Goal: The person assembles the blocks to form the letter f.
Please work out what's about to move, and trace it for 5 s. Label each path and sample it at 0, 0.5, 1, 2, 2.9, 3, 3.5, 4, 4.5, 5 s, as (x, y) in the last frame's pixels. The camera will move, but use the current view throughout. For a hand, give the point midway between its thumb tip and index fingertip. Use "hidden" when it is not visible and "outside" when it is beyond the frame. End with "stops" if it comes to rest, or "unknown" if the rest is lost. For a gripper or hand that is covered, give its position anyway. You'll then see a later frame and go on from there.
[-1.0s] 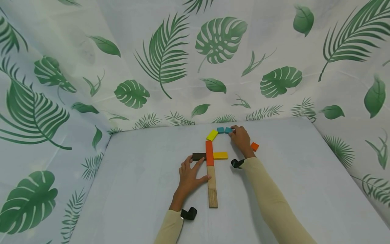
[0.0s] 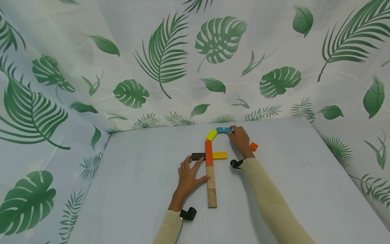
small orange block: (254, 146) (254, 146) (254, 146) (250, 144) (239, 137) (238, 136) (236, 135) stops
right hand: (236, 131) (236, 130) (238, 130) (253, 145) (246, 138) (245, 137) (243, 135) stops

